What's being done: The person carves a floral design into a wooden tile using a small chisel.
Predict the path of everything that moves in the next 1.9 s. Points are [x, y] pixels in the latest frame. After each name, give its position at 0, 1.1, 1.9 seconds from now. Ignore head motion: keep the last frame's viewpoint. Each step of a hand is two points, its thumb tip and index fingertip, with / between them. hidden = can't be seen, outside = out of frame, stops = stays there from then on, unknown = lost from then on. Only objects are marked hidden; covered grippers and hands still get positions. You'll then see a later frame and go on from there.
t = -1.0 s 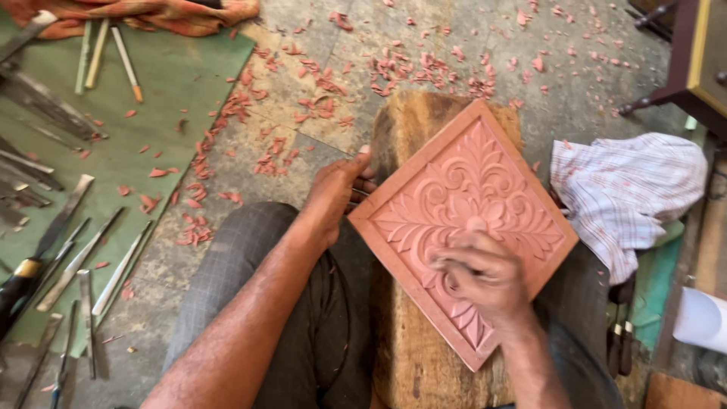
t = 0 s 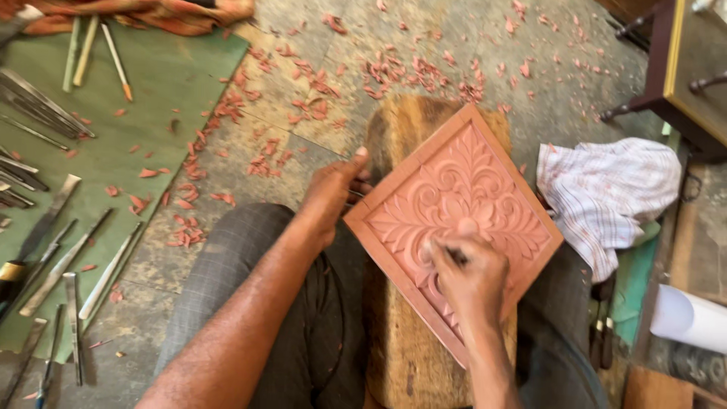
small dark carving tool: [453, 254] [455, 272] [466, 275]
right hand: [432, 246]/[434, 244] [430, 256]/[437, 248] [443, 262]/[447, 256]

